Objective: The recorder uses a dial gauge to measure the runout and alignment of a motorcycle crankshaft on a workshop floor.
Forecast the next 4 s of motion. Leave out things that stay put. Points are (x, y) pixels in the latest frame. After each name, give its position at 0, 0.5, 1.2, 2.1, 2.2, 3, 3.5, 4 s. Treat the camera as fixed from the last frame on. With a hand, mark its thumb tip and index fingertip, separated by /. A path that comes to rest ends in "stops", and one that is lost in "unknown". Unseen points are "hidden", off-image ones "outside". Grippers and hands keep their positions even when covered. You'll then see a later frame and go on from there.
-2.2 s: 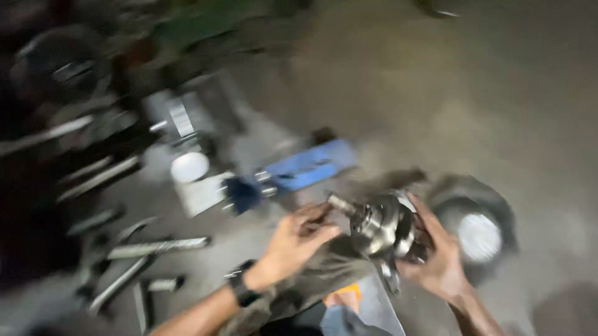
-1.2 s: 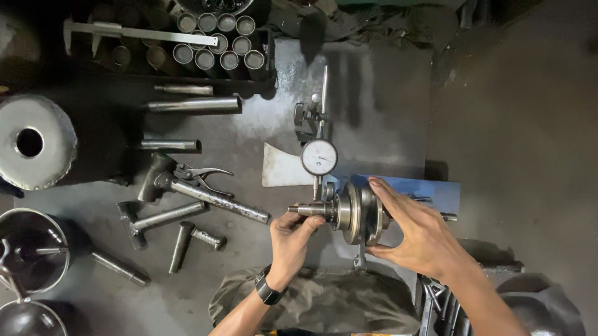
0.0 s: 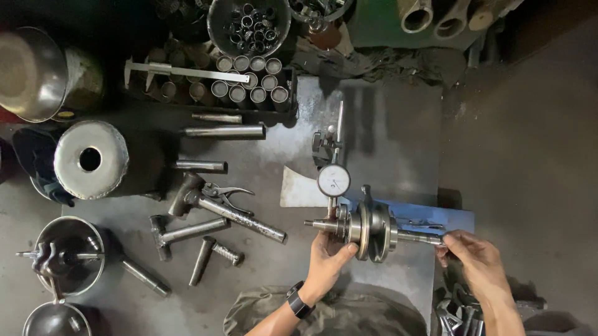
left hand: (354, 246)/(345, 221) (354, 246)/(346, 220) (354, 248)/(344, 222) (353, 252)/(341, 221) (352, 252)/(342, 222) (348, 254)/(334, 220) (344, 255)/(328, 222) (340, 254)/(328, 225)
right hand: (448, 238)/(442, 244) (447, 247)/(442, 235) (443, 255)/(445, 234) (441, 251)/(441, 232) (447, 242)/(441, 236) (454, 235)/(441, 239) (438, 251)/(440, 229) (439, 239)/(434, 241)

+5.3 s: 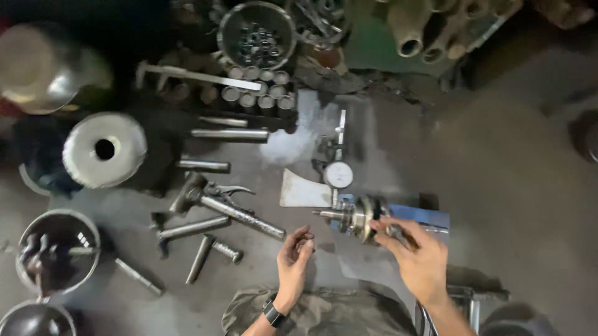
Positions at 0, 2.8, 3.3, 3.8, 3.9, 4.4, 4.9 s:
steel crankshaft with long splined shaft: hidden outside outside outside outside (366, 252) (382, 226)
left hand: (309, 244)/(308, 229) outside outside outside outside (265, 281)/(259, 229) (342, 228)/(343, 228)
right hand: (382, 237)/(385, 223) (311, 132)/(302, 119) unknown

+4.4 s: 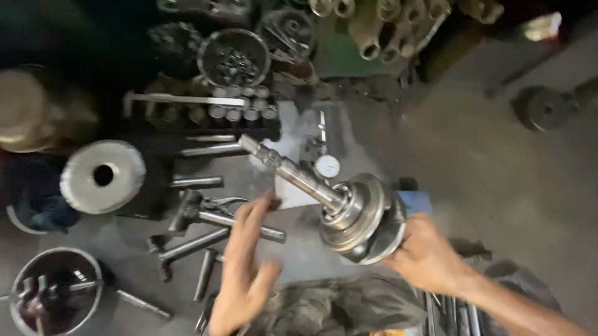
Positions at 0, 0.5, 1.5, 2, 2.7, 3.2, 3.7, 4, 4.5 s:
steel crankshaft with long splined shaft: (364, 220) (373, 207) (360, 203) stops
left hand: (287, 254)/(276, 210) (338, 216)/(339, 216) (325, 203)/(331, 203) (324, 203)/(328, 203) (332, 209)/(333, 203) (330, 209)/(332, 204) (339, 215)/(326, 199) (342, 218)/(328, 199) (345, 219)/(328, 198)
right hand: (374, 249)/(365, 241) (407, 212)/(402, 199) (391, 209)/(386, 196) (382, 216)/(382, 218) (400, 196)/(394, 208) (394, 197)/(393, 206) (395, 208)/(394, 197) (398, 200)/(393, 208) (395, 213)/(394, 198)

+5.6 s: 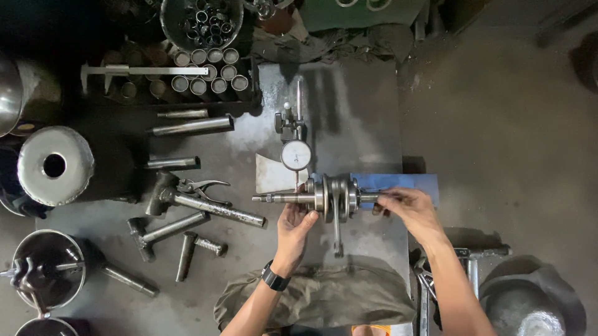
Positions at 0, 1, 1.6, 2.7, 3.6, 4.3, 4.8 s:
left hand: (315, 214)/(303, 189) (306, 212)/(303, 191) (299, 210)/(302, 193) (300, 199)/(304, 194) stops
right hand: (381, 199)/(379, 197) (383, 201)/(380, 193) (365, 192)/(360, 179) (387, 184)/(399, 198) (342, 204)/(348, 175) (341, 203)/(342, 178) (340, 204)/(342, 175)

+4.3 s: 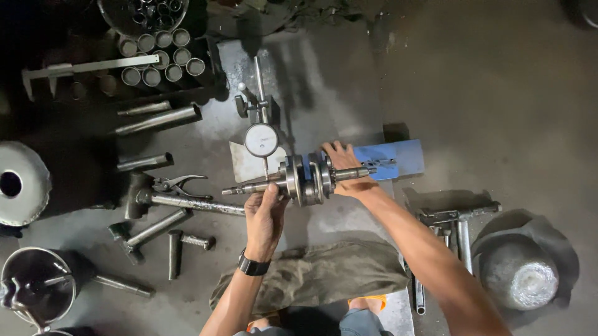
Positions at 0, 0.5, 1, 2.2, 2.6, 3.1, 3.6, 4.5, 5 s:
left hand: (270, 188)/(278, 186) (271, 189)/(275, 176) (271, 187)/(276, 178) (275, 190)/(276, 174) (276, 189)/(279, 177) (294, 200)/(278, 175) stops
right hand: (322, 183)/(321, 157) (322, 185)/(320, 154) (321, 181)/(317, 155) (351, 176)/(344, 158) (355, 156)/(359, 165) (365, 165)/(366, 182) (360, 186)/(360, 169) (355, 188)/(355, 165) (360, 180)/(358, 167)

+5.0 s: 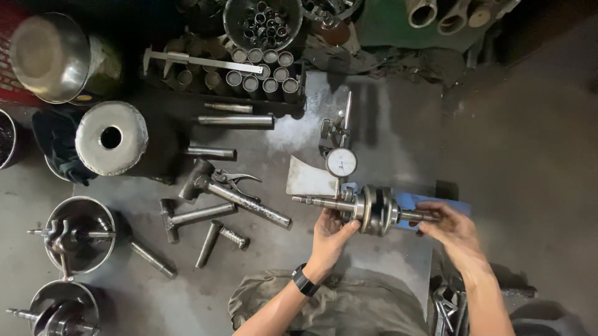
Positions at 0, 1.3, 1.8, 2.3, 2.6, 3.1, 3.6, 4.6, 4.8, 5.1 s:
steel crankshaft with long splined shaft: (377, 210) (369, 210) (373, 211) (381, 216) (384, 217) (388, 220) (387, 219) (375, 207) (376, 210) (381, 214)
dial gauge on magnetic stand: (341, 161) (341, 161) (341, 161) (344, 165) (334, 160) (311, 160) (311, 163) (302, 160) stops
left hand: (356, 224)/(344, 197) (348, 226)/(338, 203) (317, 202)/(313, 184) (325, 156)/(321, 118) (320, 149)/(315, 115) (301, 146)/(297, 113) (303, 151)/(298, 116) (298, 154)/(295, 151) (289, 149)/(294, 153) (308, 140)/(318, 143)
right hand: (421, 222)/(419, 210) (420, 220)/(416, 212) (423, 225)/(420, 207) (454, 209)/(436, 205) (455, 210)/(440, 209) (446, 210)/(433, 210) (456, 202)/(443, 209) (421, 199)/(422, 190) (432, 200)/(430, 197) (436, 204)/(425, 204)

